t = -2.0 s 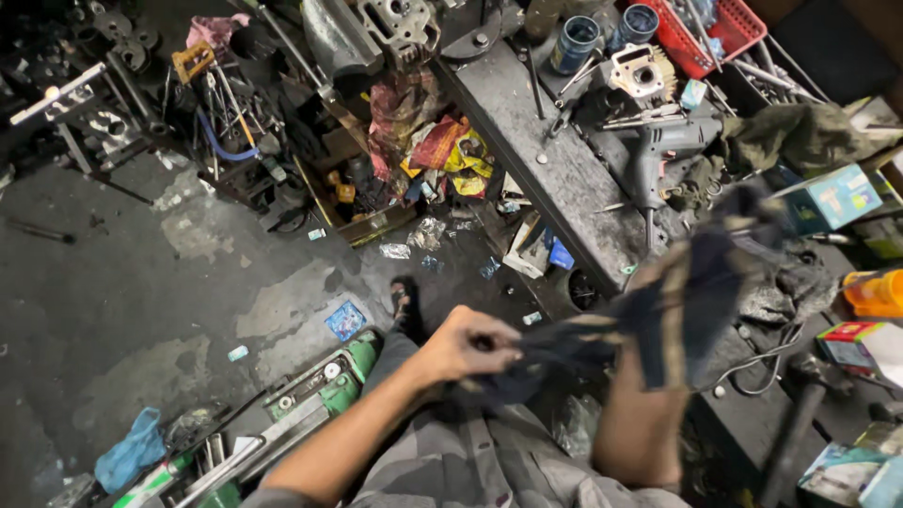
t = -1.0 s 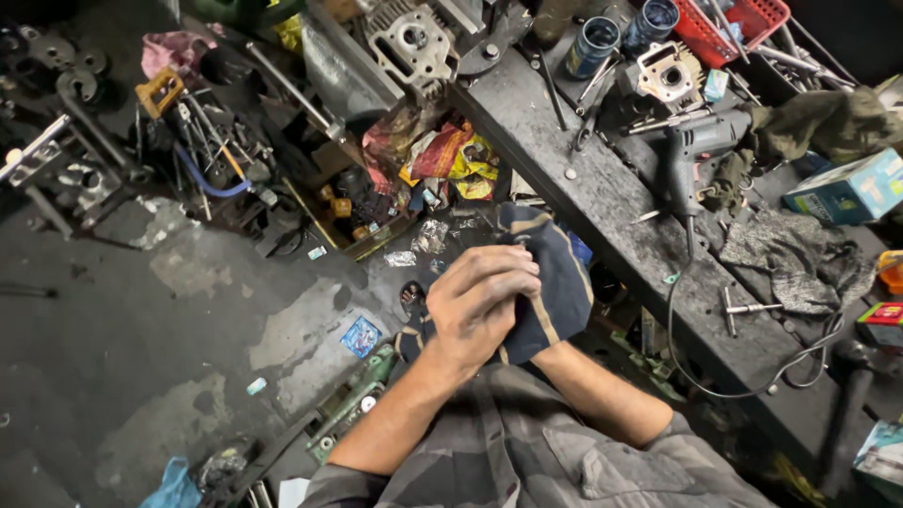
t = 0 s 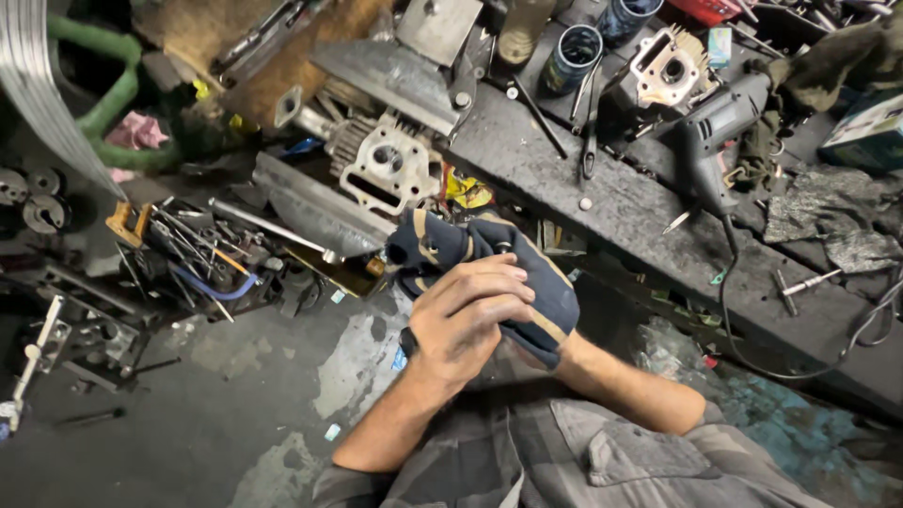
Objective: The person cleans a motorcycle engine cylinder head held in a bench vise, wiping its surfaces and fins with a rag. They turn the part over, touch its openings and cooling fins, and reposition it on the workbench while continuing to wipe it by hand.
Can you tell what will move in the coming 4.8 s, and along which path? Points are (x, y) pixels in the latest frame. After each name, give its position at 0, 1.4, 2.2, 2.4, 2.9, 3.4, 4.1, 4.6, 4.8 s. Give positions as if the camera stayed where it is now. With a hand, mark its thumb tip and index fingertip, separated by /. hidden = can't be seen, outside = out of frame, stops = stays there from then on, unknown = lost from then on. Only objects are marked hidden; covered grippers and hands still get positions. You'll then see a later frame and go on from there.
navy rag with tan stripes: (515, 275) (539, 204) (502, 238) (525, 224) (511, 212) (420, 279) (510, 241) (514, 229) (506, 250)
left hand: (511, 316)/(525, 301) (520, 248)/(528, 237) (510, 244)/(525, 242) (508, 239)/(540, 250) (494, 243)/(505, 233) (402, 308)/(378, 248) (539, 306)/(539, 276) (518, 261)/(519, 246) (523, 267)/(522, 252)
right hand: (479, 334)/(464, 287) (526, 204)/(516, 183) (484, 197)/(462, 179) (496, 168)/(467, 161) (483, 165)/(449, 138) (460, 295)/(435, 287) (494, 231)/(493, 214) (484, 177)/(476, 168) (461, 199)/(470, 192)

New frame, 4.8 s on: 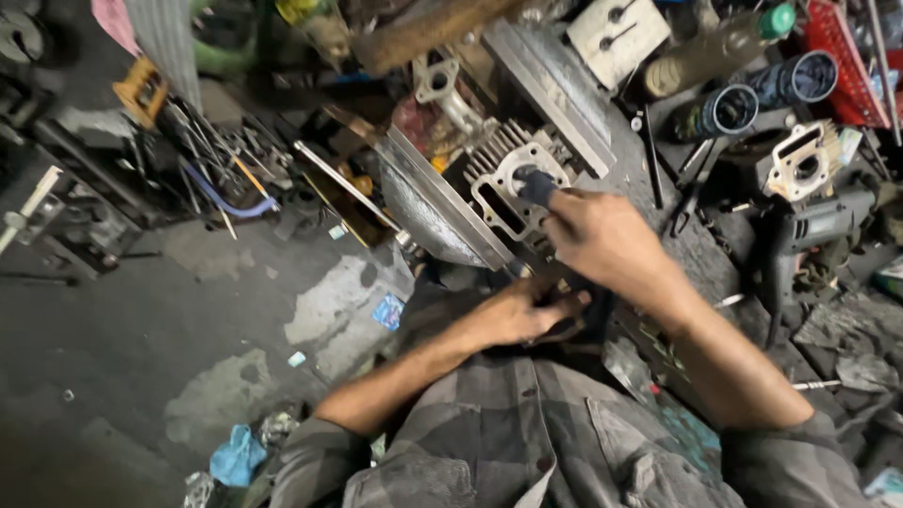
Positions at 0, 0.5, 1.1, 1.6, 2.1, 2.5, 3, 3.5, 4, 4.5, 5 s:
navy rag with tan stripes: (571, 282) (550, 272) (541, 245) (578, 240) (529, 299) (563, 293) (565, 303) (561, 280) (579, 285) (574, 285) (561, 288)
left hand: (581, 303)/(575, 280) (562, 273)/(571, 256) (560, 248)/(563, 226) (541, 270)/(539, 235) (416, 324)/(436, 285) (531, 292)/(533, 294) (554, 294)/(551, 262) (577, 313)/(565, 283) (575, 289)/(572, 257) (532, 315)/(543, 281) (521, 323)/(523, 272)
right hand: (550, 220)/(560, 216) (551, 209)/(562, 205) (554, 203)/(538, 178) (540, 177)/(538, 154) (677, 328)/(654, 305) (593, 286)/(593, 276) (605, 341)/(605, 325) (557, 212)/(554, 179) (581, 208)/(539, 172) (586, 218)/(571, 180) (583, 235)/(590, 205)

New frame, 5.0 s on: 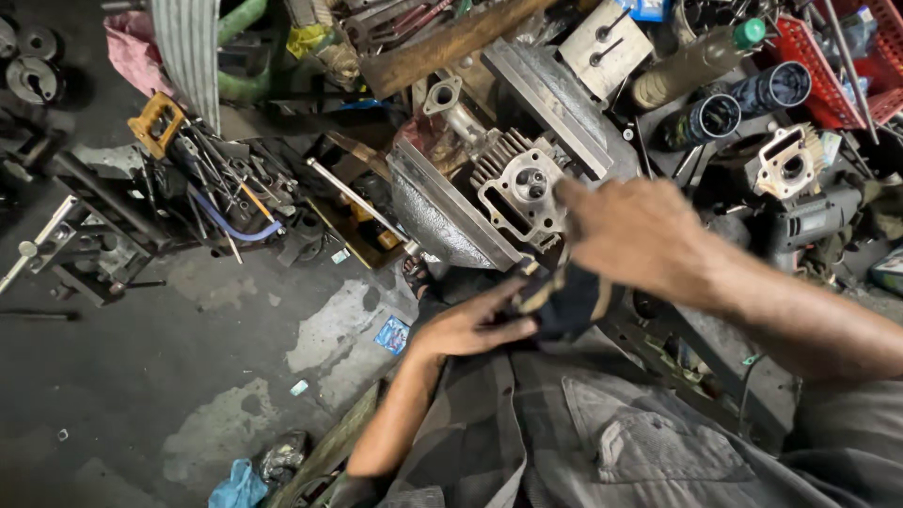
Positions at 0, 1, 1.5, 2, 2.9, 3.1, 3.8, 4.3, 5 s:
navy rag with tan stripes: (567, 296) (550, 299) (545, 283) (552, 290) (570, 297) (570, 290) (561, 266) (560, 281) (580, 275)
left hand: (529, 332)/(528, 283) (524, 347)/(522, 286) (531, 327)/(542, 262) (535, 291)/(534, 273) (552, 306)/(558, 296) (556, 303)/(558, 287) (563, 301)/(558, 281) (544, 305)/(537, 285) (563, 285)/(559, 264)
right hand: (585, 242)/(591, 214) (556, 231)/(533, 207) (566, 295)/(559, 303) (581, 322)/(539, 311) (605, 324)/(593, 235) (579, 320)/(560, 287) (561, 220)/(537, 199) (590, 221)/(598, 215) (595, 307)/(591, 253)

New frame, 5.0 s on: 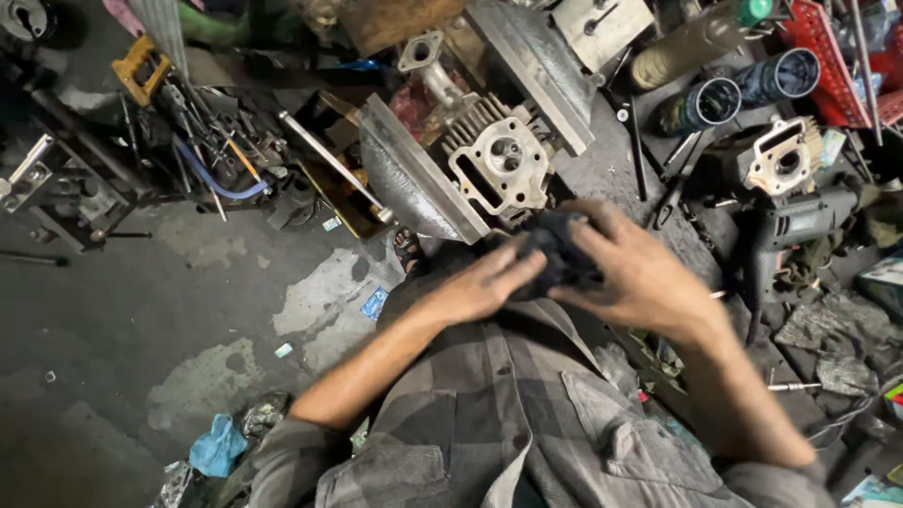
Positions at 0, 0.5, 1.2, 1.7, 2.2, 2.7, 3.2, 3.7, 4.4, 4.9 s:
navy rag with tan stripes: (553, 254) (876, 192) (750, 207) stops
left hand: (540, 265)/(541, 244) (493, 172)/(509, 169) (393, 267)/(408, 266) (477, 296)/(488, 303) (479, 323)/(486, 316) (473, 361)/(482, 345) (517, 343)/(527, 333) (502, 294)/(512, 256) (485, 230)/(505, 213) (485, 228)/(502, 207)
right hand: (568, 288)/(568, 233) (791, 280)/(800, 232) (636, 34)/(642, 20) (663, 37)/(686, 16) (762, 130)/(756, 123) (576, 205)/(577, 182) (557, 208)/(555, 184) (554, 199)/(515, 179) (521, 183)/(505, 158) (534, 178)/(502, 156)

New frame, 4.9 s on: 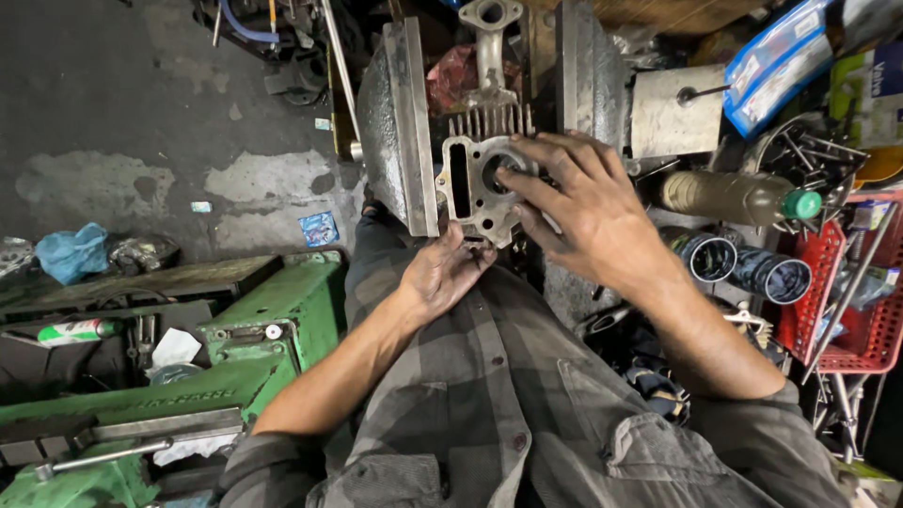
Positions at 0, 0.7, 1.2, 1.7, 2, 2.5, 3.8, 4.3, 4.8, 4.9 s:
left hand: (449, 226)/(479, 219) (453, 219)/(481, 210) (458, 220)/(484, 214) (462, 220)/(482, 218) (461, 225)/(493, 212) (468, 226)/(476, 227) (465, 228)/(478, 224) (464, 227)/(472, 228) (460, 237)/(463, 230) (462, 235)/(469, 228)
right hand: (520, 216)/(506, 175) (516, 220)/(507, 183) (521, 228)/(512, 172) (546, 198)/(546, 135) (519, 212)/(513, 161) (519, 201)/(529, 132) (532, 223)/(510, 171) (541, 199)/(525, 175) (560, 178)/(548, 125) (537, 205)/(507, 180)

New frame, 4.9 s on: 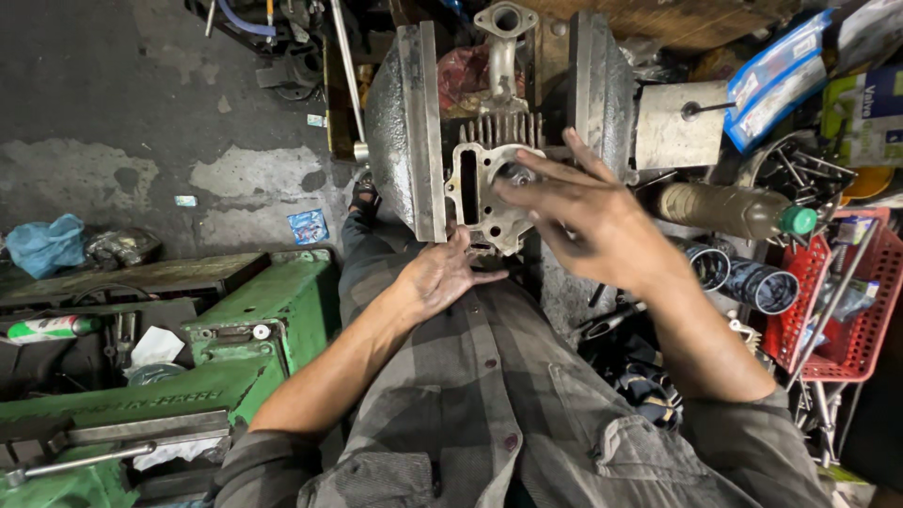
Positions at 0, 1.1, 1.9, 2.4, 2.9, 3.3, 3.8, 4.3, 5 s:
finned cylinder head with intake pipe: (498, 179) (498, 179) (497, 179) (494, 213) (549, 382) (632, 433) (553, 384) (550, 424) outside
steel vise handle rod: (348, 73) (348, 73) (350, 87) (332, 162) hidden hidden hidden hidden hidden
left hand: (460, 239)/(467, 232) (400, 215)/(364, 173) (384, 50)/(380, 45) (272, 192)/(328, 200) (467, 380)/(526, 254) (490, 392)/(549, 276) (475, 424)/(546, 306) (457, 458)/(548, 370) (447, 499)/(539, 481)
right hand: (538, 212)/(510, 187) (800, 196)/(789, 194) (486, 228)/(508, 205) (499, 257)/(507, 231) (510, 380)/(480, 322) (508, 406)/(465, 304) (455, 396)/(423, 301) (462, 405)/(434, 305) (510, 472)/(509, 311)

